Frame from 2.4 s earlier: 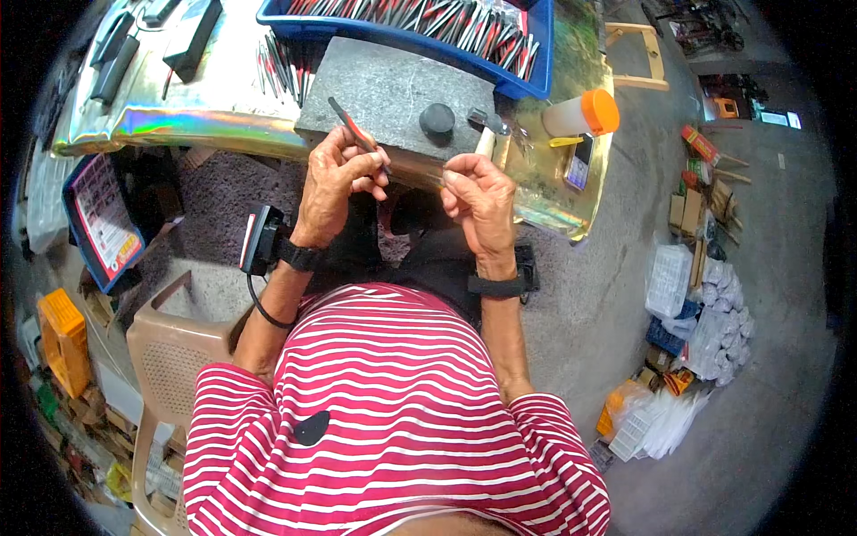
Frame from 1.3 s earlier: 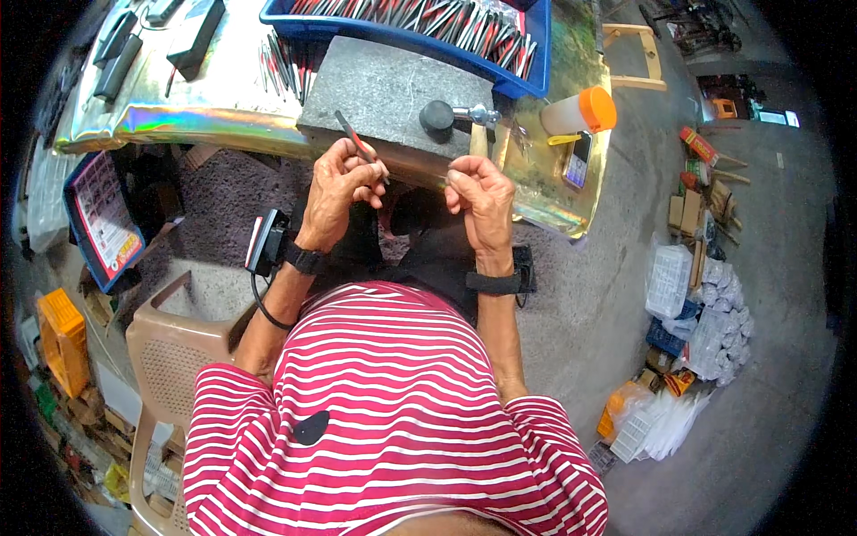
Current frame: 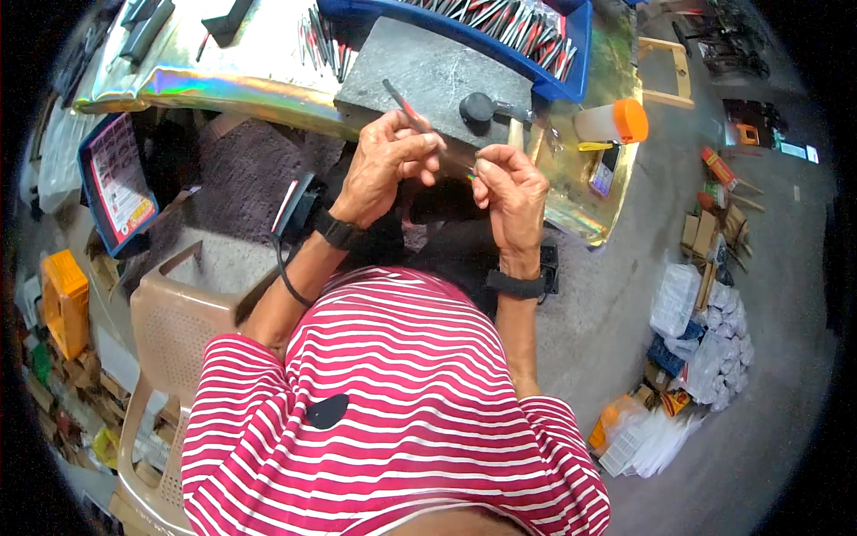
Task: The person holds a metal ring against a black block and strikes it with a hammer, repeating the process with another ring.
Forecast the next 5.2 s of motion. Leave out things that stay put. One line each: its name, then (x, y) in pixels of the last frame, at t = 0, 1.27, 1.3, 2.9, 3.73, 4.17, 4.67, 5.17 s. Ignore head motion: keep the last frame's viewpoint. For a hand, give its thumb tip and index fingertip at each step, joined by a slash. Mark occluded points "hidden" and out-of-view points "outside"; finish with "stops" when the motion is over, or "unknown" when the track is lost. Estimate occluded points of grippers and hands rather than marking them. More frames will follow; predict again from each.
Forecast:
red and black slim metal tool: (412, 114) (412, 126) (412, 127) (415, 129) (445, 96) (441, 71) (448, 70) (451, 68)
left hand: (429, 135)/(428, 128) (427, 140)/(432, 134) (427, 141)/(432, 134) (439, 146)/(439, 143) (465, 119)/(463, 116) (464, 94)/(462, 90) stops
right hand: (484, 161)/(482, 155) (455, 162)/(452, 152) (455, 162)/(452, 153) (454, 170)/(457, 164) (490, 157)/(489, 150) (547, 176)/(543, 172) (525, 176)/(516, 179) (502, 174)/(491, 176)

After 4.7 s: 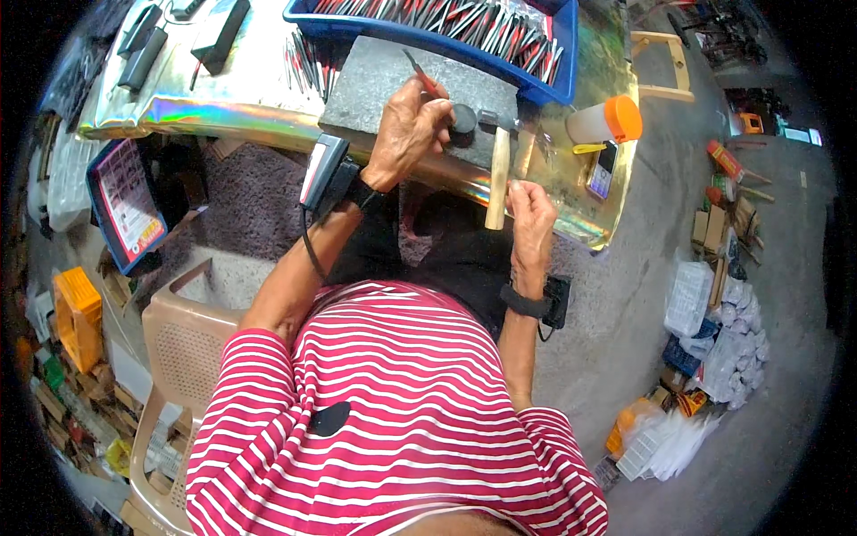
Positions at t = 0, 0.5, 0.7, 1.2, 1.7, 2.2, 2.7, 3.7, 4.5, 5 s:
red and black slim metal tool: (428, 83) (432, 80) (433, 80) (433, 79) (442, 82) (446, 83) (445, 83) (447, 84) (458, 91) (466, 95)
left hand: (446, 101)/(445, 99) (448, 100)/(448, 96) (449, 100)/(449, 96) (451, 101)/(449, 98) (454, 103)/(452, 99) (459, 102)/(455, 96) (459, 101)/(455, 96) (457, 102)/(453, 94) (461, 106)/(459, 95) (458, 112)/(463, 101)
right hand: (517, 183)/(509, 187) (492, 183)/(482, 186) stops

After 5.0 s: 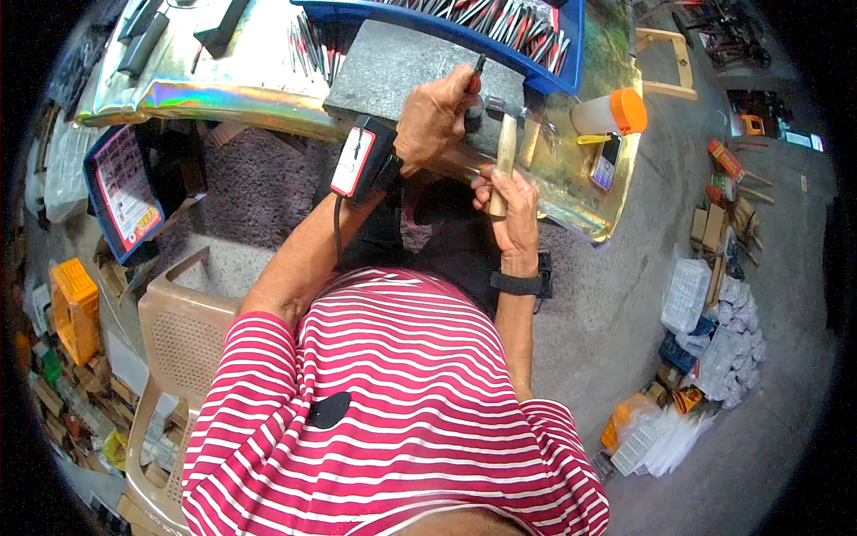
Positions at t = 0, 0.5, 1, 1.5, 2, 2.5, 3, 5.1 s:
red and black slim metal tool: (474, 82) (474, 79) (474, 81) (472, 81) (468, 81) (447, 76) (438, 73) (470, 81)

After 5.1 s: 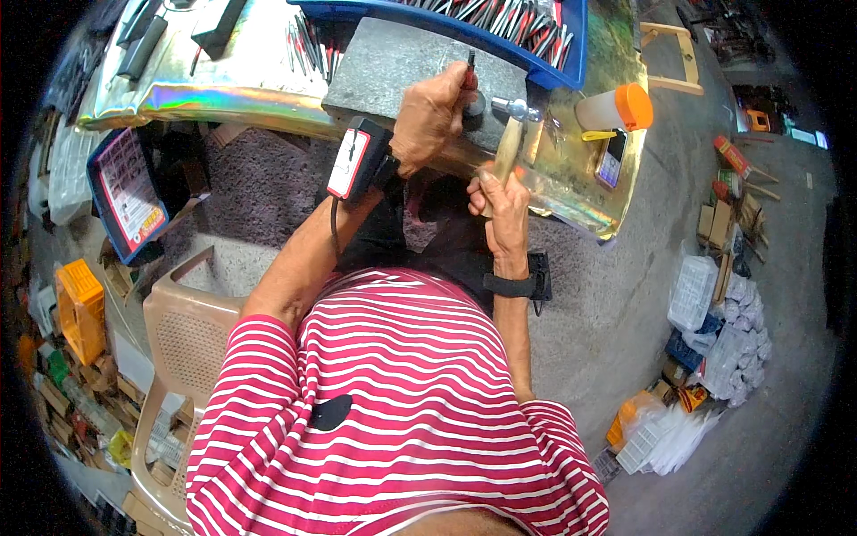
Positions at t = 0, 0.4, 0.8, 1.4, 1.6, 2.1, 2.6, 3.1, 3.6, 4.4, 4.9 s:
red and black slim metal tool: (470, 78) (485, 86) (491, 92) (495, 95) (493, 95) (492, 93) (495, 90) (494, 94) (495, 88) (427, 150) (425, 151)
wooden-handled hammer: hidden (508, 148) (531, 138) (549, 131) (594, 129) (584, 129) (569, 129) (659, 151) (576, 162) (491, 159) (461, 143)
left hand: (467, 93)/(469, 84) (468, 104)/(477, 89) (482, 105)/(480, 95) (476, 107)/(482, 101) (480, 103)/(481, 96) (480, 109)/(479, 102) (482, 106)/(481, 95) (479, 106)/(483, 96) (475, 103)/(490, 91) (439, 177)/(451, 161) (439, 174)/(450, 158)

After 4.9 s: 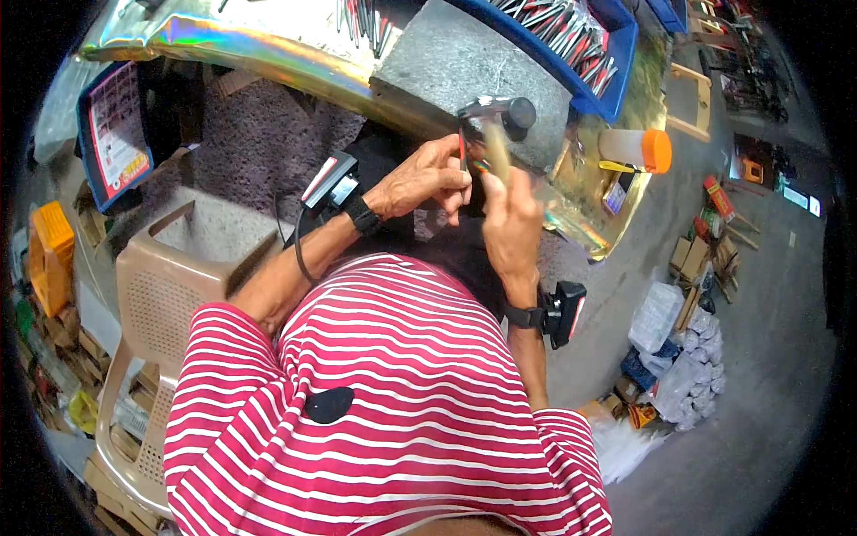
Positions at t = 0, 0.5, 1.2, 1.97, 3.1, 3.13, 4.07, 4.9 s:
red and black slim metal tool: (463, 147) (463, 147) (471, 146) (476, 152) outside outside hidden hidden
wooden-handled hammer: (497, 147) (495, 140) (544, 156) (551, 165) (556, 160) stops
left hand: (474, 174)/(485, 160) (471, 176)/(484, 160) (465, 171)/(486, 149) (468, 163)/(492, 151) outside outside (342, 20)/(334, 8) (313, 20)/(311, 13)
right hand: (494, 176)/(497, 177) (492, 166)/(499, 168) (536, 181)/(522, 183) (552, 171)/(532, 180) (542, 207)/(533, 207) (542, 206)/(533, 205) (545, 197)/(544, 192) (574, 183)/(573, 180)

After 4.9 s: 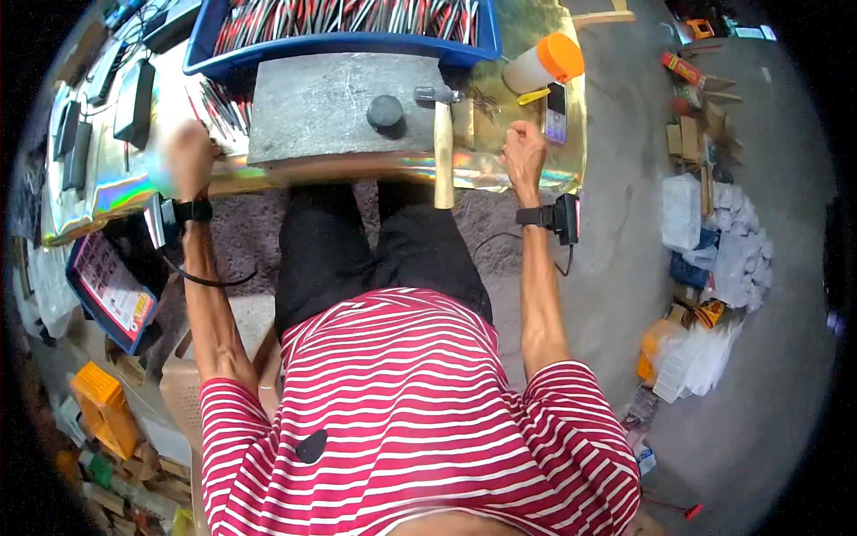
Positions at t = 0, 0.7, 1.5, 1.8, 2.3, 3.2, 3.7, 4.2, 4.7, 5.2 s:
red and black slim metal tool: hidden (177, 135) (222, 166) (286, 183) (308, 192) (326, 149) (357, 96) (362, 91) (363, 88) (386, 91)
left hand: (204, 129)/(200, 122) (191, 141)/(187, 139) (241, 169)/(241, 157) (316, 191)/(316, 168) (315, 197)/(320, 182) (363, 150)/(368, 146) (381, 102)/(379, 99) (384, 100)/(381, 99) (385, 97)/(382, 96) (392, 106)/(389, 100)
right hand: (510, 133)/(509, 130) (492, 128)/(503, 124) (505, 136)/(504, 135) (435, 171)/(429, 160) (361, 189)/(360, 183) (390, 155)/(391, 152) (405, 137)/(396, 120) (469, 157)/(462, 144) (451, 151)/(447, 158) (446, 149)/(431, 154)

